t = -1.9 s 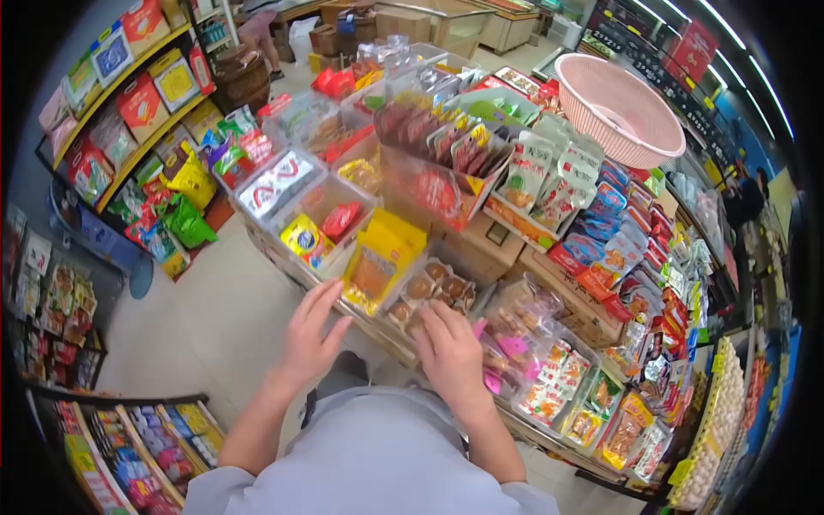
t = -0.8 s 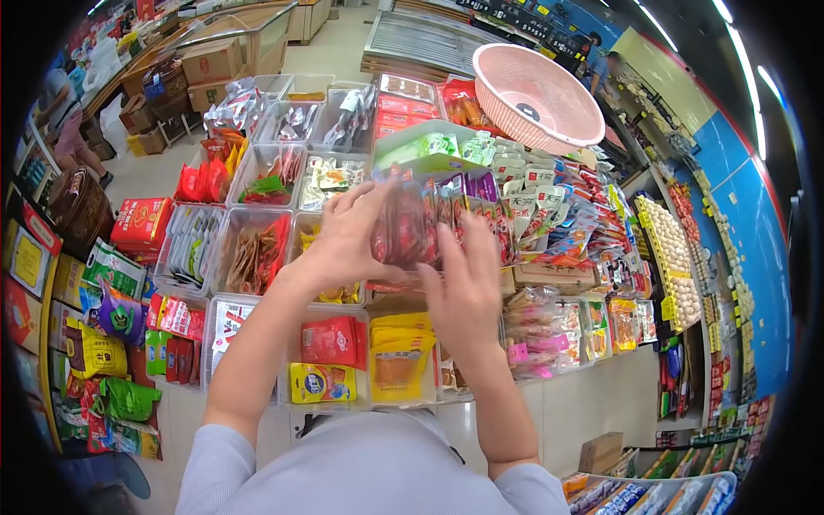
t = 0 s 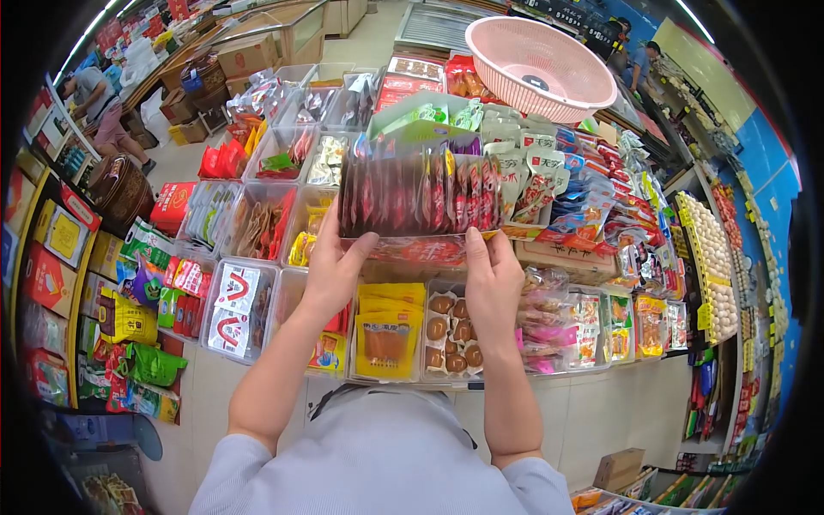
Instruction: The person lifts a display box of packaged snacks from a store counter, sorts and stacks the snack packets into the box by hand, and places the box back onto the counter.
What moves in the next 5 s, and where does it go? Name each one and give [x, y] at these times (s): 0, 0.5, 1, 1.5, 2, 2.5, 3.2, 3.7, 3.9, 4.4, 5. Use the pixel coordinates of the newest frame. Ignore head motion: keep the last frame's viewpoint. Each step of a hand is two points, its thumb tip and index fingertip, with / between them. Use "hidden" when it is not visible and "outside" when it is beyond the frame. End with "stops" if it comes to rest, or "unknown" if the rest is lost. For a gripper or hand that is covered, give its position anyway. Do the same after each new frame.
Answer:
display box of red snack packets: [420, 206] [414, 325] [428, 327] [450, 334] [478, 331] [487, 329] [480, 324] [483, 302] stops
left hand: [375, 239]/[352, 195] [360, 399]/[334, 334] [360, 375]/[353, 314] [404, 403]/[382, 312] [439, 398]/[422, 330] [442, 401]/[435, 344] [435, 391]/[429, 333] [455, 370]/[466, 332] [461, 372]/[465, 323] [460, 392]/[460, 324] [464, 396]/[457, 331]
right hand: [471, 232]/[473, 237] [465, 354]/[467, 334] [493, 350]/[488, 330] [517, 325]/[505, 313] [532, 298]/[521, 297] [503, 375]/[503, 345] [507, 374]/[508, 348] [498, 370]/[510, 348] [500, 364]/[510, 348] [511, 368]/[520, 366] [524, 349]/[550, 333]

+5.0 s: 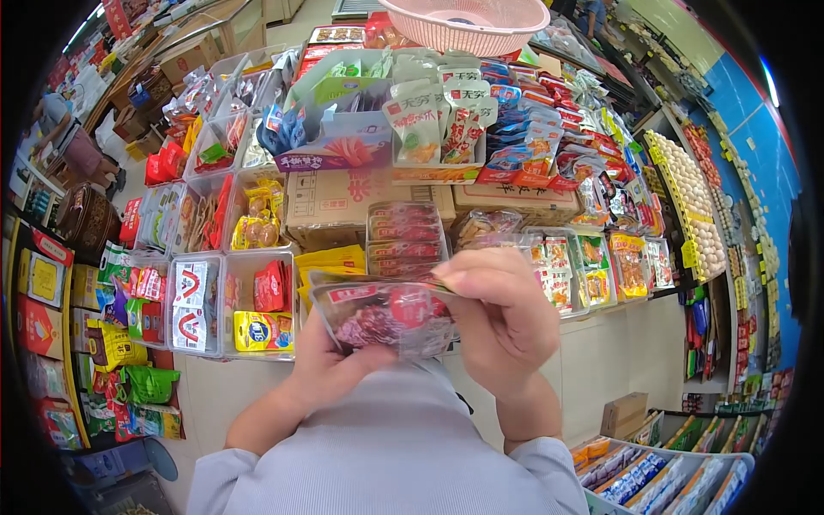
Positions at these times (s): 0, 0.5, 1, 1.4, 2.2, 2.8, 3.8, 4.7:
large stack of red snack packets: [384, 318] [293, 315] [299, 314] [307, 309] [343, 335] [351, 357] [363, 364] [364, 365]
left hand: [387, 360]/[367, 285] [265, 333]/[281, 288] [268, 321]/[286, 285] [283, 323]/[285, 285] [338, 368]/[328, 311] [305, 372]/[345, 332] [318, 366]/[360, 321] [329, 370]/[361, 315]
right hand: [431, 296]/[449, 271] [424, 328]/[434, 278] [425, 335]/[424, 309] [485, 314]/[499, 280] [344, 346]/[334, 273] [333, 315]/[312, 286] [383, 325]/[315, 285] [355, 322]/[318, 279]

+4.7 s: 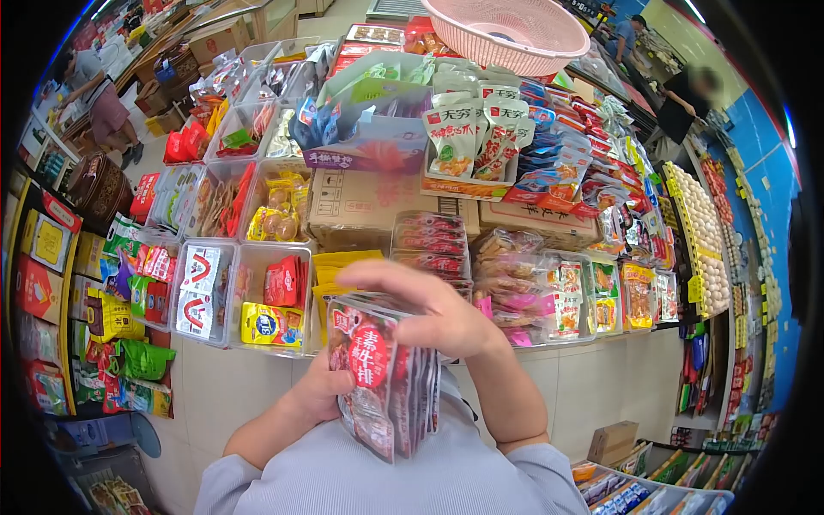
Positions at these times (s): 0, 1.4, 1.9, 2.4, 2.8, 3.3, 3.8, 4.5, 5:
large stack of red snack packets: [381, 375] [319, 329] [320, 327] [315, 327] [316, 326] [316, 325] [316, 326] [304, 337] [342, 372]
bunch of red and yellow snack packets: hidden [418, 308] [420, 322] [415, 313] [419, 314] [420, 320] [417, 320] [451, 360] [411, 359]
left hand: [347, 378]/[380, 323] [270, 339]/[308, 301] [270, 336]/[307, 301] [265, 337]/[302, 305] unknown
right hand: [388, 336]/[346, 285] [432, 327]/[436, 279] [438, 348]/[435, 323] [424, 315]/[440, 281] [431, 326]/[434, 304] [438, 323]/[439, 307] [436, 329]/[433, 312] [509, 346]/[483, 340] [399, 340]/[386, 339]

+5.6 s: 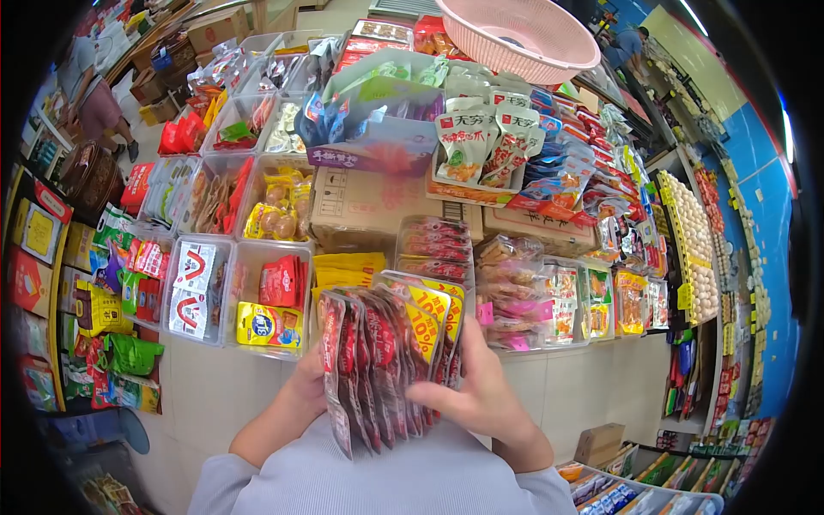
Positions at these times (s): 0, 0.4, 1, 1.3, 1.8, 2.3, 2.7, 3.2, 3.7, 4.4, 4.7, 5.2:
large stack of red snack packets: [371, 368] [377, 371] [331, 347] [309, 334] [295, 326] [270, 313] [277, 315] [283, 313] stops
bunch of red and yellow snack packets: [425, 328] [423, 321] [552, 294] [490, 315] [477, 305] [444, 312] [432, 319] [430, 327] [428, 319] [425, 329] [423, 333] [428, 319]
left hand: [326, 362]/[366, 317] [333, 359]/[370, 328] [271, 331]/[327, 307] [252, 329]/[291, 294] [276, 326]/[276, 298] [234, 319]/[254, 287] [243, 318]/[259, 290] [250, 316]/[266, 288] [250, 317]/[267, 289] stops
right hand: [408, 379]/[434, 298] [414, 356]/[431, 303] [548, 325]/[590, 270] [494, 345]/[528, 283] [485, 331]/[526, 276] [447, 336]/[472, 286] [435, 340]/[457, 302] [430, 354]/[442, 310] [448, 327]/[447, 296] [440, 344]/[450, 317] [436, 353]/[432, 320] [441, 321]/[450, 288]

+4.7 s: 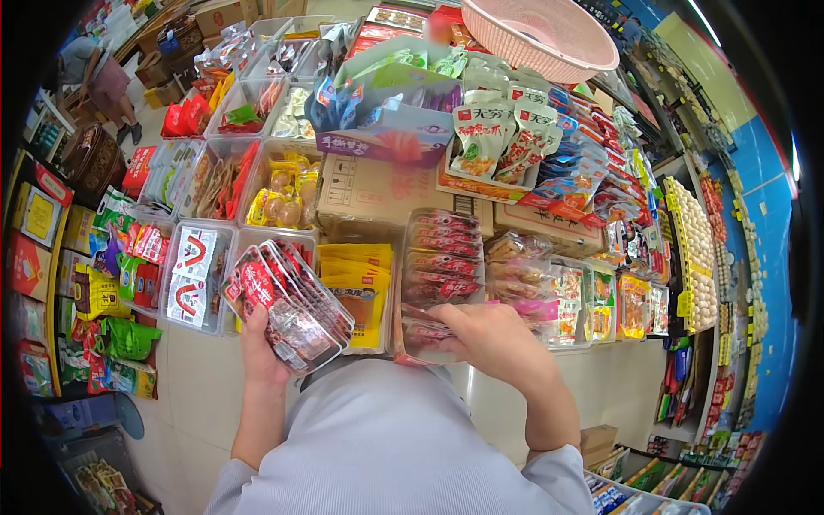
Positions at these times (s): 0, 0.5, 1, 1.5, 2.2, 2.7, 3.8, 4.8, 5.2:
large stack of red snack packets: [290, 305] [291, 306] [294, 308] [298, 313] [206, 282] [186, 295] [325, 182] [356, 182] [355, 180]
bunch of red and yellow snack packets: [430, 330] [436, 316] [435, 317] [436, 318] [435, 332] [430, 328] [435, 332] [439, 329] [457, 343]
left hand: [253, 306]/[273, 280] [258, 307]/[276, 279] [262, 308]/[279, 280] [263, 318]/[282, 286] [158, 291]/[175, 252] [157, 306]/[167, 277] [338, 207]/[346, 163] [378, 250]/[386, 183] [439, 356]/[451, 318]
right hand: [443, 351]/[441, 317] [449, 318]/[460, 285] [446, 306]/[458, 293] [450, 314]/[459, 273] [446, 331]/[450, 310] [450, 330]/[452, 305] [449, 328]/[452, 304] [453, 325]/[456, 295] [462, 358]/[456, 327]

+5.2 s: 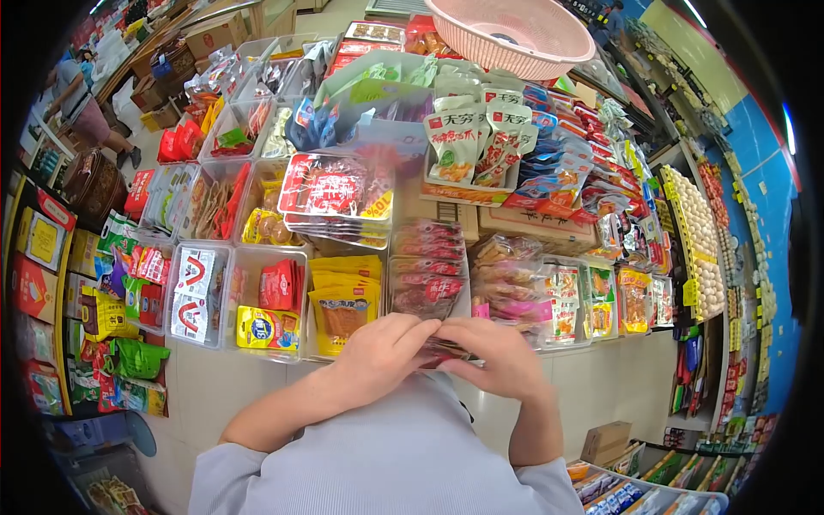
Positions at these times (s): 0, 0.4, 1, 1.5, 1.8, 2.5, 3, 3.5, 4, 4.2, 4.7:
bunch of red and yellow snack packets: [438, 348] [444, 346] [445, 348] [444, 344] [444, 341] [429, 357] [418, 353] [418, 353] [418, 353] [418, 353] [442, 347]
bunch of red and yellow snack packets: [427, 277] [427, 277] [417, 281] [440, 279] [477, 279] [460, 314] [463, 317] [461, 326] [459, 317] [465, 308] [447, 301]
left hand: [426, 361]/[434, 323] [420, 361]/[431, 344] [420, 364]/[432, 347] [421, 363]/[432, 345] [420, 364]/[432, 347] [422, 373]/[429, 348] [418, 331]/[428, 285] [432, 330]/[492, 293] [435, 331]/[459, 294] [443, 326]/[460, 283] [414, 337]/[404, 300]
right hand: [447, 362]/[438, 332] [433, 295]/[434, 243] [420, 312]/[411, 272] [472, 299]/[469, 247] [513, 309]/[523, 261] [494, 348]/[490, 353] [491, 352]/[480, 351] [488, 341]/[470, 348] [509, 308]/[522, 255] [464, 343]/[502, 277] [467, 317]/[451, 274]

